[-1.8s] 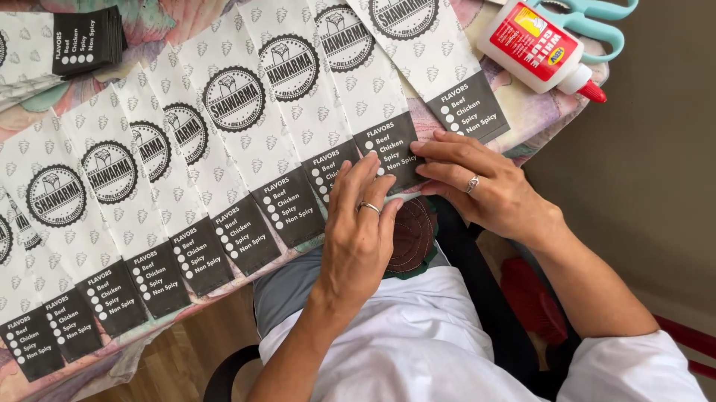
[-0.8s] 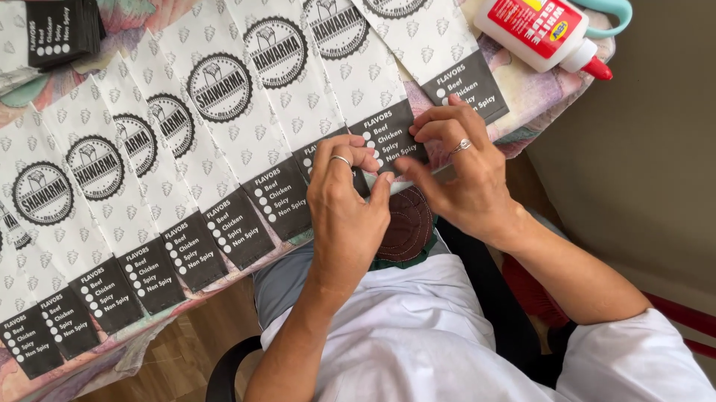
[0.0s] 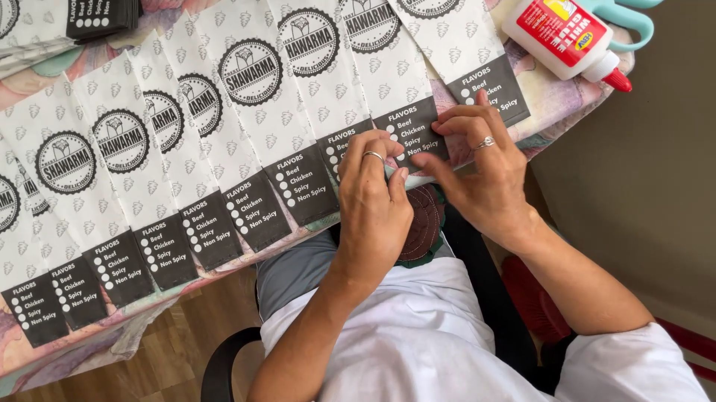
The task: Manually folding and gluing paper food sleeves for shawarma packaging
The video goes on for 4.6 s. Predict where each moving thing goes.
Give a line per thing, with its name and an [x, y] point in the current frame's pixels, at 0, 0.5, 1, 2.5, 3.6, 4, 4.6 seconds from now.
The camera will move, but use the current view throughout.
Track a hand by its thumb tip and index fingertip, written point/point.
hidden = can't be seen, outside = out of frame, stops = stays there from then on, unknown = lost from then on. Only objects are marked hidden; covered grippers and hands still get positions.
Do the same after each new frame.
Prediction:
white and black shawarma paper sleeve: [328, 87] [321, 97] [321, 99] stops
left hand: [398, 173]/[399, 155] [350, 206]/[349, 194] [353, 205]/[349, 204] [340, 201]/[344, 192] [302, 229]/[299, 234] [297, 221]/[289, 229] [313, 208]/[286, 209]
right hand: [418, 151]/[443, 134] [379, 199]/[375, 181] [383, 197]/[382, 194] [371, 178]/[376, 172] [333, 214]/[329, 217] [326, 206]/[330, 209] [324, 201]/[320, 198]

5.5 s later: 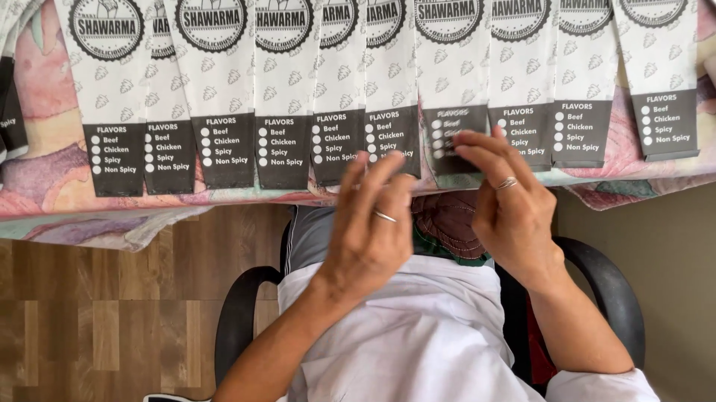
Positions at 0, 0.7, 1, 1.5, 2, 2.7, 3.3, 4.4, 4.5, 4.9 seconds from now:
left hand: [408, 190]/[412, 179] [375, 184]/[376, 186] [377, 174]/[374, 184] [364, 177]/[372, 172] [364, 170]/[377, 163] [363, 187]/[386, 170] [318, 192]/[316, 185] [297, 182]/[305, 173] [311, 180]/[309, 168] [310, 172]/[305, 162]
right hand: [503, 172]/[462, 150] [425, 180]/[418, 181] [415, 170]/[422, 177] [412, 164]/[416, 160] [410, 165]/[415, 159] [420, 165]/[412, 163] [352, 193]/[347, 180] [350, 172]/[344, 160] stops

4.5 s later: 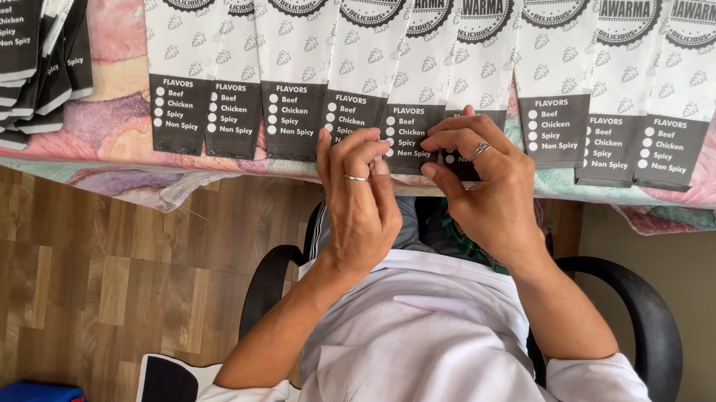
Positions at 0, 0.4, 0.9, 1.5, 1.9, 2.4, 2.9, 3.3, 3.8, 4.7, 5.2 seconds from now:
white and black shawarma paper sleeve: [365, 48] [365, 48] [365, 48] [365, 48] [367, 54] [366, 56] [365, 57] [362, 56] [358, 59] [361, 65] [339, 74]
left hand: [385, 163]/[386, 150] [383, 154]/[384, 143] [413, 157]/[390, 142] [344, 183]/[358, 177] [334, 173]/[335, 154] [334, 168]/[332, 170] [357, 152]/[333, 144] [331, 150]/[329, 142] [341, 152]/[327, 137] [260, 177]/[277, 169] [268, 169]/[268, 157]
right hand: [425, 160]/[424, 146] [422, 159]/[425, 147] [431, 157]/[426, 147] [455, 155]/[440, 136] [363, 178]/[366, 164] [384, 164]/[382, 171] [378, 164]/[385, 160] [360, 158]/[380, 148] [382, 160]/[385, 157] [398, 168]/[389, 153] [312, 175]/[309, 165]

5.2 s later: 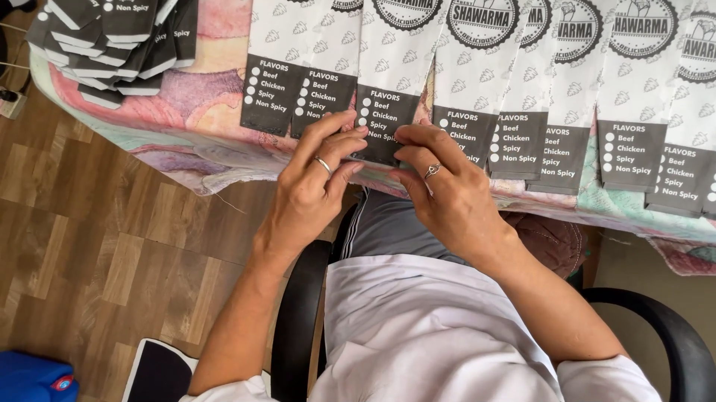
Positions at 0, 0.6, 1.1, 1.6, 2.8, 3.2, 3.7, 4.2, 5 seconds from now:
white and black shawarma paper sleeve: [398, 47] [398, 52] [397, 54] [398, 55] [399, 52] [401, 53] [420, 55] [466, 58] [466, 58]
white and black shawarma paper sleeve: [338, 32] [338, 32] [338, 32] [338, 32] [338, 32] [338, 32] [338, 32] [349, 35] [372, 48]
left hand: [356, 156]/[365, 144] [359, 144]/[354, 153] [353, 148]/[358, 134] [352, 135]/[341, 114] [355, 140]/[357, 122] [356, 141]/[356, 126] [305, 156]/[333, 131] [313, 155]/[336, 126] [329, 150]/[331, 155]
right hand: [399, 167]/[398, 157] [405, 153]/[403, 161] [388, 157]/[398, 136] [403, 160]/[401, 139] [387, 149]/[396, 132] [405, 159]/[400, 138] [418, 159]/[405, 131] [358, 157]/[354, 139] [373, 162]/[371, 159]

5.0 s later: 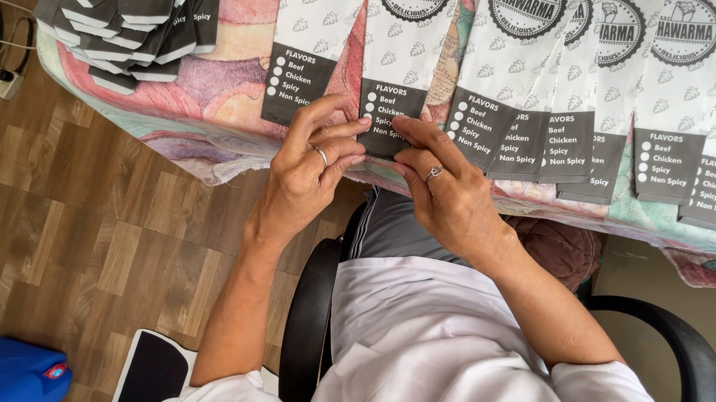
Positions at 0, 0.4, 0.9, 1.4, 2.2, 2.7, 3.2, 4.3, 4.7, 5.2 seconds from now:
white and black shawarma paper sleeve: [405, 41] [404, 44] [405, 44] [403, 45] [403, 42] [403, 44] [400, 40] [488, 46] stops
white and black shawarma paper sleeve: [317, 16] [317, 16] [317, 16] [317, 16] [317, 16] [317, 16] [317, 16] [400, 37] [394, 41] [394, 42]
left hand: [355, 148]/[357, 154] [358, 136]/[356, 145] [372, 131]/[347, 122] [354, 132]/[348, 117] [352, 131]/[337, 112] [367, 131]/[336, 107] [345, 130]/[339, 113] [343, 150]/[359, 120] [353, 150]/[352, 149] [352, 136]/[348, 140]
right hand: [402, 162]/[399, 159] [405, 147]/[403, 157] [406, 151]/[412, 155] [405, 155]/[411, 147] [386, 147]/[408, 135] [403, 146]/[411, 138] [399, 150]/[408, 132] [377, 164]/[380, 143] [389, 159]/[392, 158] [393, 146]/[399, 155]

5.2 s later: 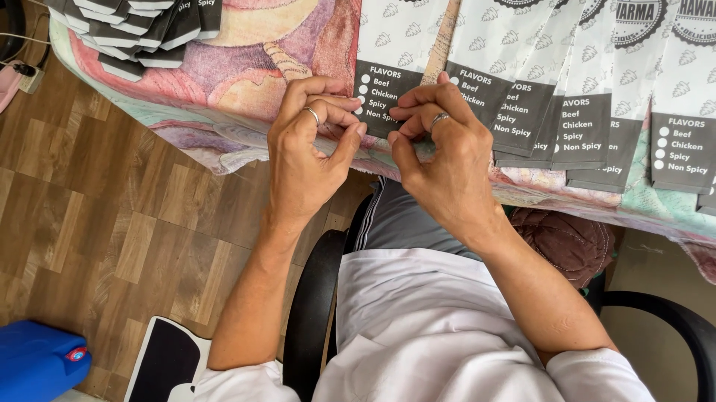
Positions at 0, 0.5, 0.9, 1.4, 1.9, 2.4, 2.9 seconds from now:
white and black shawarma paper sleeve: [399, 22] [402, 21] [404, 21] [407, 19] [413, 17] [413, 16] [451, 43]
left hand: [358, 120]/[353, 125] [348, 125]/[353, 96] [357, 114]/[325, 88] [341, 115]/[330, 95] [361, 115]/[326, 89] [347, 108]/[324, 92] [419, 73]/[387, 11]
right hand: [399, 131]/[404, 140] [397, 139]/[405, 115] [408, 138]/[404, 118] [410, 134]/[402, 115] [395, 134]/[401, 122] [388, 134]/[402, 116] outside

